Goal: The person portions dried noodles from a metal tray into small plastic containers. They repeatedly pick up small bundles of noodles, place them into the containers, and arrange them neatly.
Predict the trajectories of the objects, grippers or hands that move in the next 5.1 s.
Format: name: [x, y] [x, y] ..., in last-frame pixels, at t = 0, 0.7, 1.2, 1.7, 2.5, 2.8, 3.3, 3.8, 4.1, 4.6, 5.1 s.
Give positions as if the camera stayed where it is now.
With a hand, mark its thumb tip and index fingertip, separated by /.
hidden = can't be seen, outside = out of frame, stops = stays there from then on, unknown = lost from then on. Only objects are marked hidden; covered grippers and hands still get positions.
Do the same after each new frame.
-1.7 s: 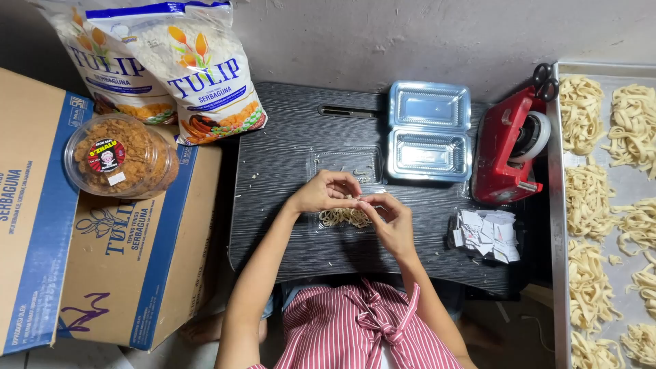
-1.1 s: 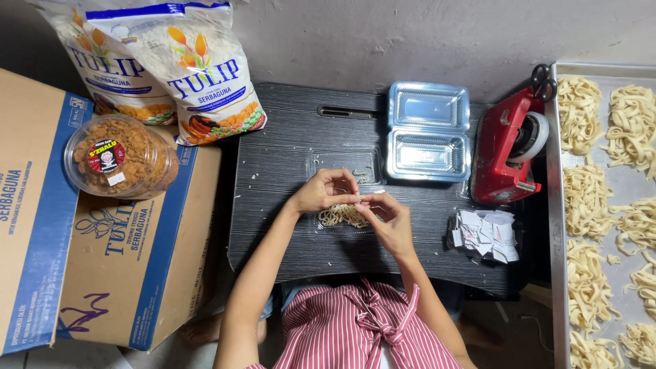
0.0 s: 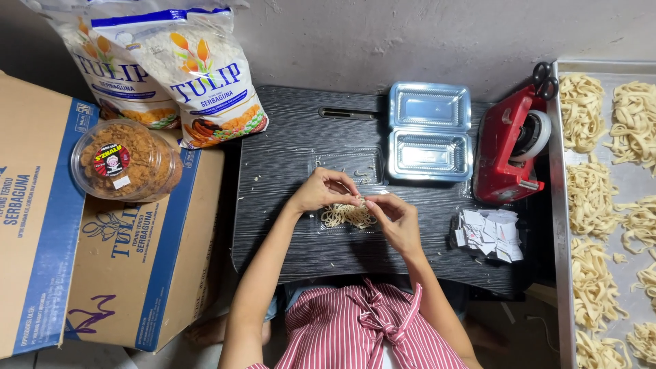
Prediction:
right hand: [364, 204]/[364, 197] [360, 202]/[362, 194] [356, 205]/[361, 194] [356, 204]/[361, 196] [362, 204]/[363, 207] [368, 202]/[367, 206] [365, 205]/[362, 206] [361, 210]/[362, 198] [362, 206]/[360, 202] [367, 205]/[362, 208] [368, 214]/[367, 214]

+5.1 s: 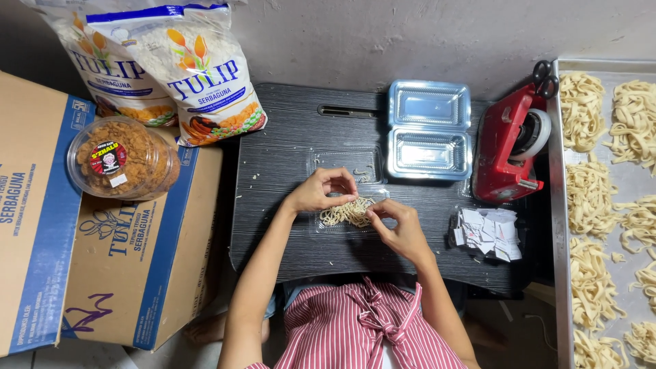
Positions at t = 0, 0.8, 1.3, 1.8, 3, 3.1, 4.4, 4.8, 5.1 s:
loose bundle of thin dried noodles: [346, 212] [347, 212] [331, 213] [331, 213] [331, 213] [331, 213] [332, 210] [332, 212] [338, 211]
left hand: [356, 201]/[358, 191] [353, 201]/[353, 187] [308, 152]/[308, 138] [307, 146]/[311, 139] stops
right hand: [368, 213]/[366, 213] [371, 215]/[363, 210] [345, 190]/[339, 171] [336, 186]/[313, 176] [326, 200]/[319, 185] [330, 199]/[325, 187] [342, 210]/[337, 202] [337, 201]/[329, 192] [345, 201]/[345, 190]

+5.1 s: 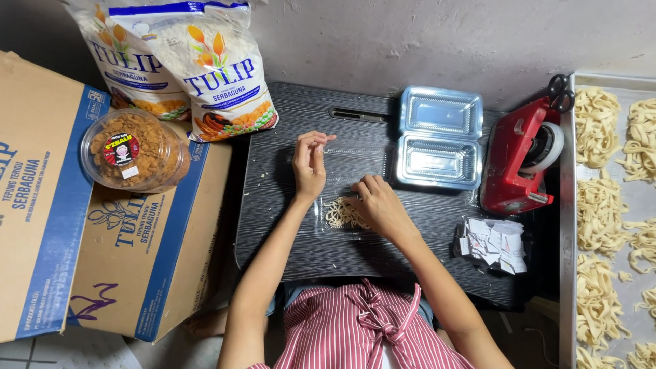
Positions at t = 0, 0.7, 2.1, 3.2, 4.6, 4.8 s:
right hand: [353, 203]/[354, 191] [358, 203]/[350, 190] [329, 155]/[327, 153] [333, 194]/[325, 173] [350, 198]/[351, 193] [350, 197]/[352, 197]

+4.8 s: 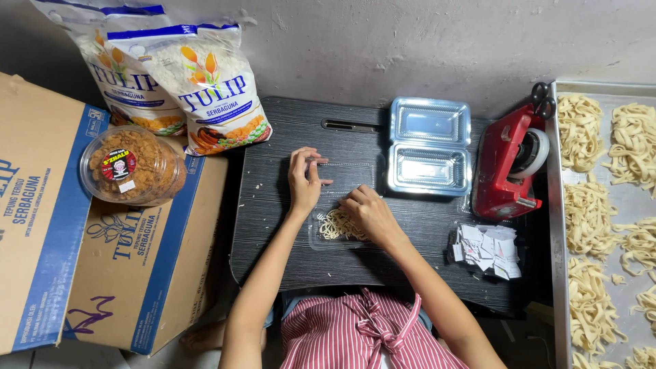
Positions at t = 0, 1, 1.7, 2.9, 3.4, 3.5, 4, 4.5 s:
loose bundle of thin dried noodles: [340, 224] [336, 227] [350, 225] [353, 225] [354, 224] [353, 225] [358, 229] [359, 231]
left hand: [312, 162]/[318, 159] [324, 163]/[331, 164] [349, 222]/[349, 218] [349, 232]/[354, 228] [342, 237]/[341, 235] [334, 229]/[325, 234] [343, 238]/[345, 231] [345, 239]/[344, 232]
right hand: [342, 207]/[345, 207] [341, 207]/[343, 205] [365, 237]/[361, 221] [365, 231]/[362, 222] [370, 236]/[360, 234] [381, 230]/[372, 230] [374, 233]/[366, 228] [376, 243]/[370, 240]

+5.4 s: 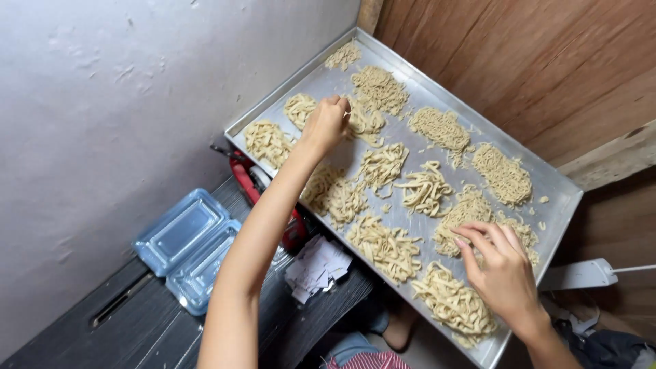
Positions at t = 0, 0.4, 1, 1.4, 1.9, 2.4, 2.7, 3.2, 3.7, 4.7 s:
clump of thin dried noodles: [377, 86] [381, 90] [385, 61] [395, 46] [365, 59] [206, 222] [212, 260] [211, 268] [208, 278] [206, 281]
left hand: [336, 118]/[340, 121] [370, 93]/[362, 76] [394, 77]/[382, 59] [360, 56]/[382, 62] [343, 60]/[375, 62] [170, 220]/[209, 213] [183, 258]/[198, 257] [192, 282]/[187, 271] [176, 311]/[178, 301] outside
right hand: [459, 244]/[454, 228] [392, 97]/[395, 79] [389, 67]/[386, 49] [395, 43]/[394, 34] [365, 63]/[364, 54] [200, 238]/[189, 226] [220, 270]/[201, 260] [207, 275]/[190, 261] [200, 278]/[188, 268] outside

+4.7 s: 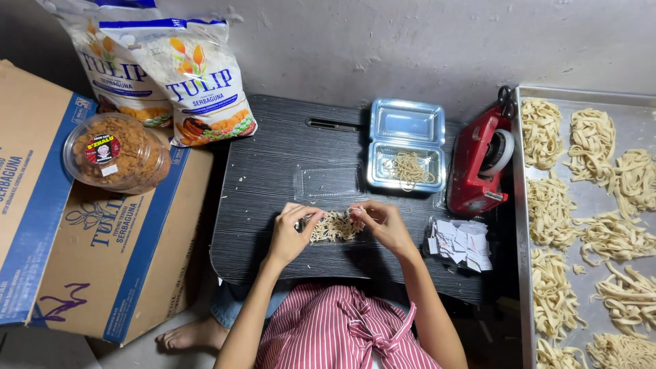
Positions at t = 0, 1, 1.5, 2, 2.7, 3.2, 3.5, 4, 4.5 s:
left hand: [320, 215]/[323, 214] [335, 223]/[339, 217] [327, 203]/[331, 203] [335, 214]/[338, 204] [341, 219]/[345, 216] [333, 225]/[336, 210] [321, 211]/[324, 195] [319, 211]/[329, 202] [340, 222]/[343, 211]
right hand: [353, 212]/[349, 206] [338, 224]/[335, 211] [349, 211]/[343, 210] [342, 215]/[340, 209] [342, 220]/[345, 221] [346, 230]/[339, 221] [348, 232]/[343, 219] [345, 226]/[345, 220] [344, 222]/[344, 211]

